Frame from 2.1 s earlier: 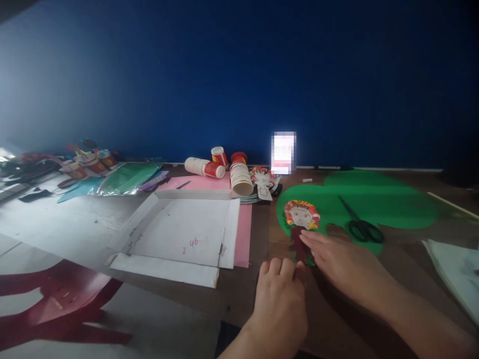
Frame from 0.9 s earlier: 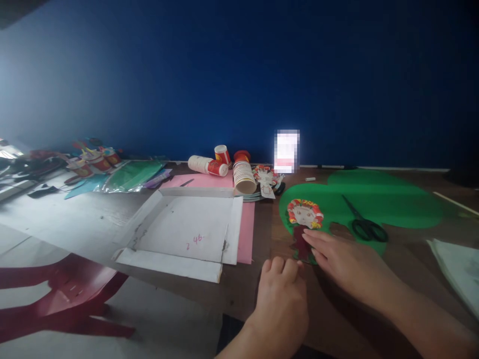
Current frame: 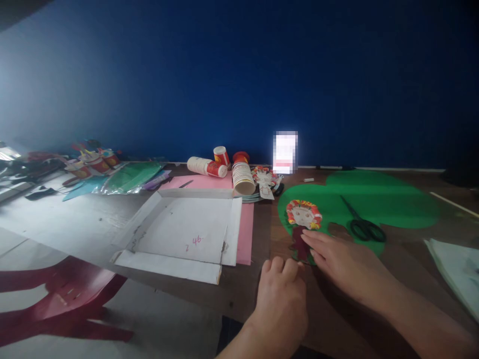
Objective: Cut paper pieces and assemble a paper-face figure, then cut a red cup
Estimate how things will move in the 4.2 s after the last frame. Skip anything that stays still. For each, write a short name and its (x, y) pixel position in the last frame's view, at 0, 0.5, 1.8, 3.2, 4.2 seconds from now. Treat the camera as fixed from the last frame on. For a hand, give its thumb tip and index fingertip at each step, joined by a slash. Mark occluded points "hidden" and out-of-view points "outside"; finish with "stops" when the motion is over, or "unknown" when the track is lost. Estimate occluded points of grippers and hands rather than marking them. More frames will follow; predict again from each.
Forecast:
left hand: (301, 282)/(300, 277) (300, 287)/(301, 280) (301, 287)/(301, 278) (278, 244)/(280, 248) (295, 259)/(299, 257)

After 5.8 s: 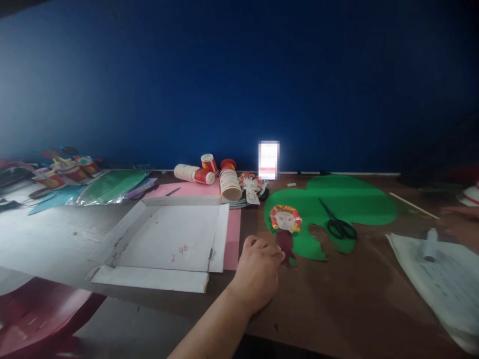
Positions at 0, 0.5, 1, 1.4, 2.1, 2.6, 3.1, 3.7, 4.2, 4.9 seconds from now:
white marker pen: (431, 244) (431, 244) (342, 259) (324, 259) (318, 261) (318, 262) (318, 264) (319, 267) stops

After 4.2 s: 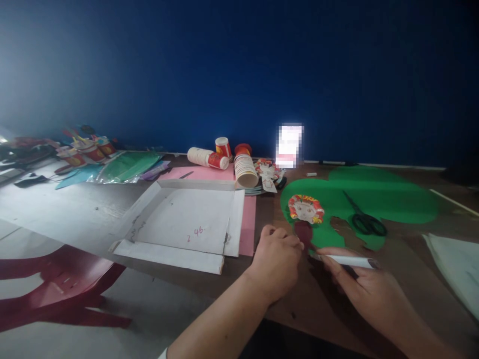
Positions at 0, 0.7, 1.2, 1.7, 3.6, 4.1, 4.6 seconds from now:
white marker pen: (346, 261) (347, 262) (348, 262) (348, 263) (327, 260) stops
right hand: (325, 258)/(318, 254) (327, 258)/(319, 255) (328, 261)/(321, 256) (328, 261)/(321, 257) (312, 256)/(303, 245) (314, 263)/(304, 245) (316, 260)/(305, 247)

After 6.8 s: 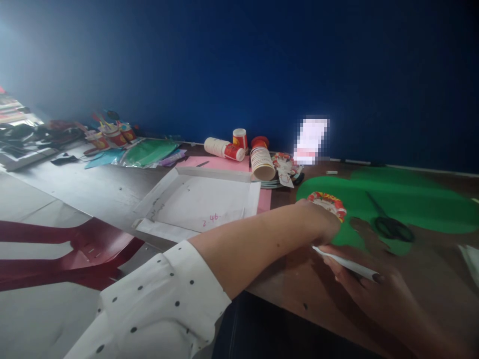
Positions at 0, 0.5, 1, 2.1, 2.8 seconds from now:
paper-face figure with maroon body: (328, 205) (328, 205) (328, 205) (325, 215) (325, 214)
white marker pen: (347, 264) (371, 264) (398, 265) (331, 254) (331, 254)
left hand: (321, 244)/(322, 238) (319, 245)/(320, 239) (321, 248)/(318, 242) (314, 205)/(295, 197) (310, 206)/(304, 211)

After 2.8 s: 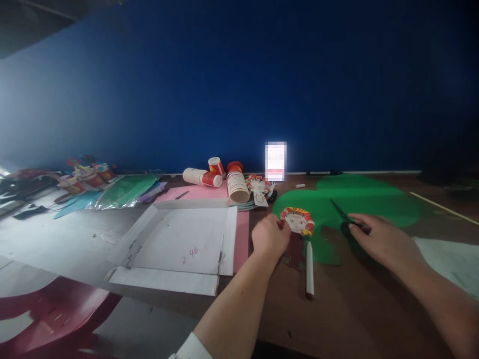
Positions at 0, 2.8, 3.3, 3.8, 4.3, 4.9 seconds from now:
white marker pen: (310, 269) (340, 277) (335, 266) (331, 267) (327, 267) (323, 265)
left hand: (285, 222)/(281, 227) (290, 245)/(282, 243) stops
right hand: (352, 223)/(349, 217) (326, 278)/(320, 267) (321, 266)/(314, 258) (312, 262)/(307, 254) (310, 263)/(305, 257) (306, 261)/(303, 257)

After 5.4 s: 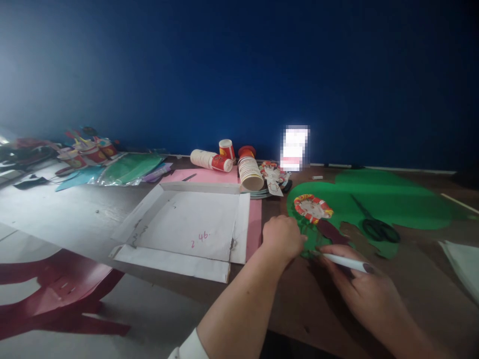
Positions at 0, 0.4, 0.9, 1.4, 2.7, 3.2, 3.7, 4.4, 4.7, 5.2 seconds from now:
white marker pen: (343, 261) (342, 264) (340, 265) (339, 266) (407, 296) stops
black-handled scissors: (373, 223) (373, 223) (373, 223) (373, 223) (365, 220) hidden hidden (368, 229) (335, 215) (332, 224)
green paper sheet with cut edges: (360, 207) (360, 207) (360, 207) (360, 207) (360, 207) (365, 210) (371, 207) (381, 204) (362, 209) (362, 207)
right hand: (326, 257)/(320, 252) (326, 259)/(319, 255) (323, 260)/(317, 256) (324, 261)/(317, 256) (374, 227)/(385, 232) unknown

